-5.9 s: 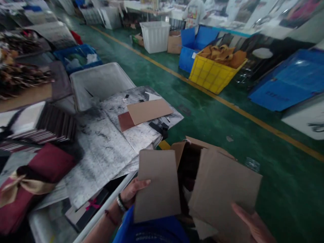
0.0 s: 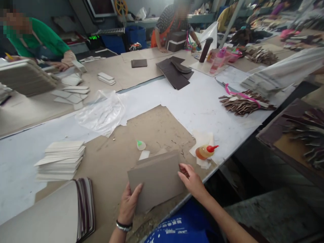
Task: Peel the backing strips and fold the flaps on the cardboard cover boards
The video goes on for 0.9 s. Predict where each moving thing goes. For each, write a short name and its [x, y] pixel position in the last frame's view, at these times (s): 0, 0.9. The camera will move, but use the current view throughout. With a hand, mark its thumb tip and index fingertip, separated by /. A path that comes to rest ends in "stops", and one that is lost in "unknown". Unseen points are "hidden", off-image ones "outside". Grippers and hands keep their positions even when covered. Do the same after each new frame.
right hand: [180, 173]/[179, 166] [176, 163]/[179, 164]

